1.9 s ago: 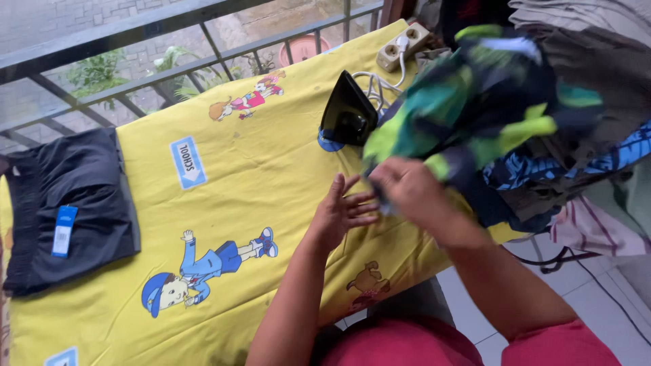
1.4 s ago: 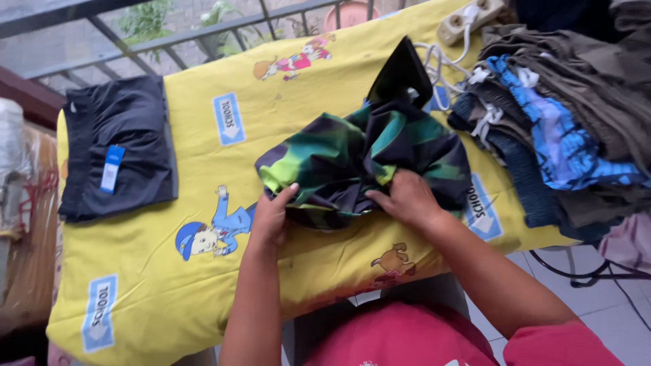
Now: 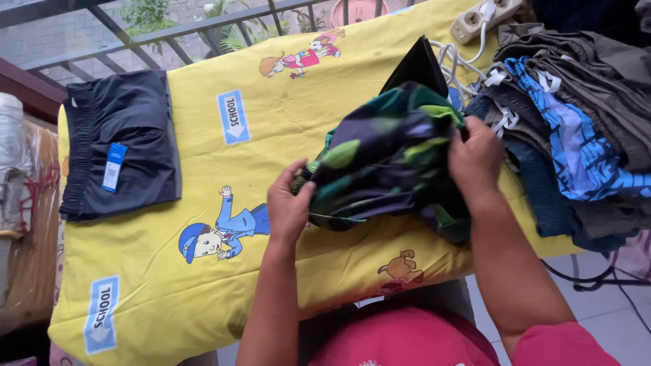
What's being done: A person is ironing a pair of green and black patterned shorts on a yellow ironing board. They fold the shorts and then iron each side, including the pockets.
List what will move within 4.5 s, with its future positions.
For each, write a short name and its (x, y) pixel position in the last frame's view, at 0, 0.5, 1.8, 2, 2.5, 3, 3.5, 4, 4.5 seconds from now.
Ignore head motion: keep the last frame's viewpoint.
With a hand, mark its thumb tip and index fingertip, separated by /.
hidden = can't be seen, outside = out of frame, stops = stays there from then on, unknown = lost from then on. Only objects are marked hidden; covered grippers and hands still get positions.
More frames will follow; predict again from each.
green and black patterned shorts: (387, 161) (370, 169) (294, 26) (283, 92) (281, 134) (272, 161) (265, 167) (270, 189) (272, 138)
left hand: (312, 184)/(306, 159) (280, 179)/(267, 152) (130, 90)/(100, 69) (195, 178)/(192, 160) (182, 204)/(182, 183) (218, 223)/(215, 216) (216, 242)/(207, 220) (146, 249)/(162, 223) (123, 185)/(94, 146)
right hand: (457, 128)/(454, 132) (326, 248)/(327, 206) outside (365, 145)/(358, 142) (325, 240)/(313, 224) (350, 135)/(374, 119) (324, 111)/(323, 112) (363, 99)/(374, 99) (420, 91)/(453, 57)

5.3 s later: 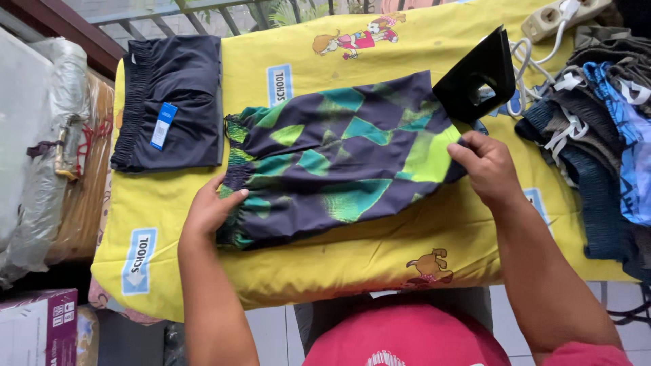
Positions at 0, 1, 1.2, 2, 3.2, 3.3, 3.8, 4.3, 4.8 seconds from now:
green and black patterned shorts: (341, 161) (341, 162) (344, 161) (339, 162) (361, 170) (358, 170) (366, 167) (365, 171) (358, 168)
black iron with white cord: (480, 79) (480, 79) (480, 79) (480, 79) (425, 155) (408, 185) (459, 158) (448, 132) (458, 211)
left hand: (247, 191)/(239, 174) (246, 163)/(221, 163) (250, 125)/(221, 120) (348, 190)/(322, 147) (366, 202)/(331, 146) (364, 204)/(330, 149) (383, 201)/(359, 146) (434, 217)/(414, 165) (383, 211)/(355, 167)
right hand: (450, 146)/(457, 159) (434, 169)/(436, 141) (391, 169)/(395, 141) (416, 153)/(428, 140) (416, 148)/(442, 135) (388, 179)/(412, 167) (442, 147)/(467, 136) (432, 96)/(456, 94) (444, 203)/(462, 187)

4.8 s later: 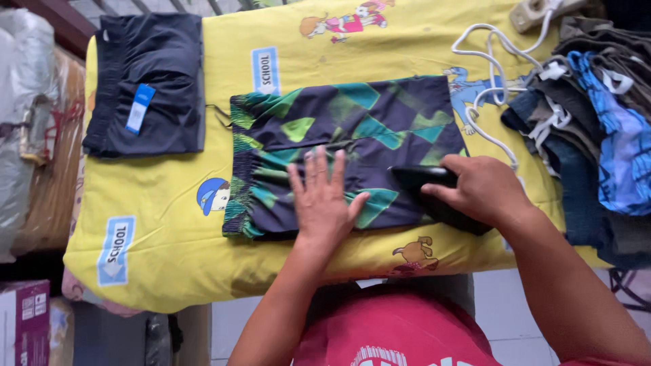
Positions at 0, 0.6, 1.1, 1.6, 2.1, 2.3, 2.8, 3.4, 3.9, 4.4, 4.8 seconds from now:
green and black patterned shorts: (344, 155) (341, 154) (329, 153) (315, 166) (316, 160) (324, 156) (330, 156) (333, 159) (350, 158) stops
black iron with white cord: (442, 195) (369, 205) (317, 213) (275, 217) (258, 190) (244, 178) (255, 129) (357, 121) (425, 113) (453, 182) (496, 166)
left hand: (368, 198)/(341, 153) (300, 197)/(270, 168) (218, 215)/(200, 183) (206, 248)/(170, 215) (250, 205)/(206, 185) (267, 197)/(213, 181) (287, 201)/(245, 176) (337, 140)/(305, 104) (350, 150)/(317, 115) (350, 149)/(316, 116) (442, 212)/(429, 178)
right hand: (429, 189)/(447, 174) (365, 210)/(371, 187) (317, 220)/(324, 196) (263, 232)/(276, 207) (247, 193)/(262, 176) (229, 175)/(239, 161) (239, 121)/(256, 104) (327, 107)/(344, 93) (403, 86)/(431, 82) (431, 162)/(457, 157) (487, 139)/(513, 139)

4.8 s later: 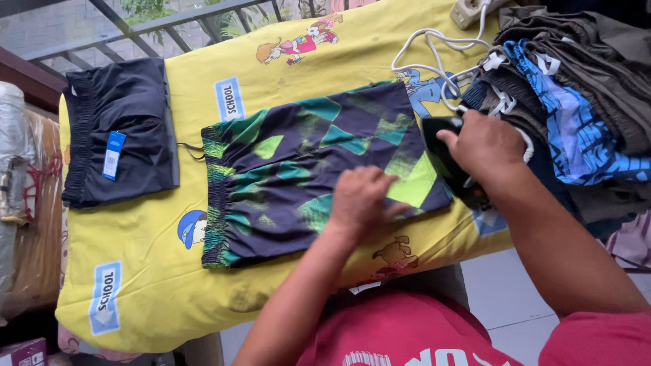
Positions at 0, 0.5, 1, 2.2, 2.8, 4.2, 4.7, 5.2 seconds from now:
green and black patterned shorts: (320, 171) (321, 174) (313, 175) (310, 170) (304, 172) (317, 170) stops
black iron with white cord: (456, 158) (461, 145) (402, 161) (347, 205) (303, 227) (404, 124) (394, 111) (384, 122)
left hand: (411, 210)/(394, 179) (353, 155)/(343, 173) (356, 193)/(365, 174) (307, 251)/(260, 211) (248, 231)/(239, 210) (305, 157)/(269, 127) (298, 127)/(293, 107) (328, 95)/(295, 99)
right hand: (443, 134)/(469, 130) (452, 118)/(482, 119) (374, 141)/(398, 131) (345, 217)/(343, 193) (297, 246)/(302, 224) (380, 103)/(405, 97) (373, 89)/(393, 82) (363, 125)/(373, 110)

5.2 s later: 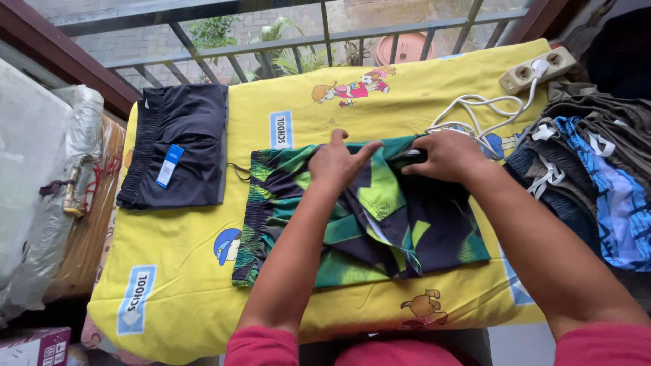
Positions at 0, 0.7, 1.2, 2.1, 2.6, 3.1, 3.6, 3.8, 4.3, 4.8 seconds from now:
black iron with white cord: (427, 171) (380, 169) (339, 164) (329, 167) (284, 164) (355, 167) (431, 167) (450, 156) (484, 136) (484, 136)
left hand: (379, 141)/(345, 138) (376, 236)/(363, 242) (301, 184)/(279, 155) (261, 170)/(269, 165) (250, 164)/(253, 132) (322, 150)/(318, 140) (367, 179)/(333, 151) (366, 179)/(332, 151) (306, 212)/(310, 202) (393, 251)/(388, 235)
right hand: (406, 171)/(417, 158) (357, 162)/(371, 152) (330, 167)/(342, 154) (323, 175)/(332, 161) (274, 167)/(286, 155) (334, 159)/(351, 152) (409, 155)/(426, 150) (431, 138)/(451, 136) (423, 148)/(446, 121) (406, 139)/(407, 133)

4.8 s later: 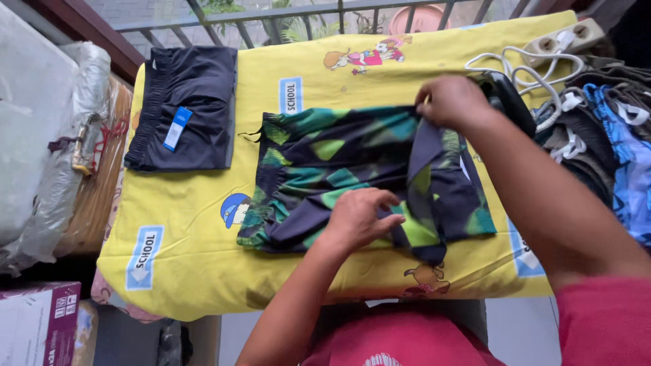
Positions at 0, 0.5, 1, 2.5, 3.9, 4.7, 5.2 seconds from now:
green and black patterned shorts: (366, 178) (369, 169) (372, 176) (356, 118) (350, 162) (353, 165) (349, 161)
black iron with white cord: (503, 104) (503, 104) (503, 104) (503, 104) (442, 156) (430, 137) (389, 153)
left hand: (401, 219)/(397, 204) (434, 235)/(424, 228) (275, 132)/(275, 125) (244, 174)/(253, 169) (407, 186)/(397, 152) (418, 206)/(392, 156) (391, 211)/(351, 162)
right hand: (420, 109)/(421, 104) (431, 100)/(431, 98) (433, 118)/(435, 113) (445, 162)/(433, 160) (439, 143)/(441, 112) (422, 116)/(430, 94) (375, 147)/(371, 122)

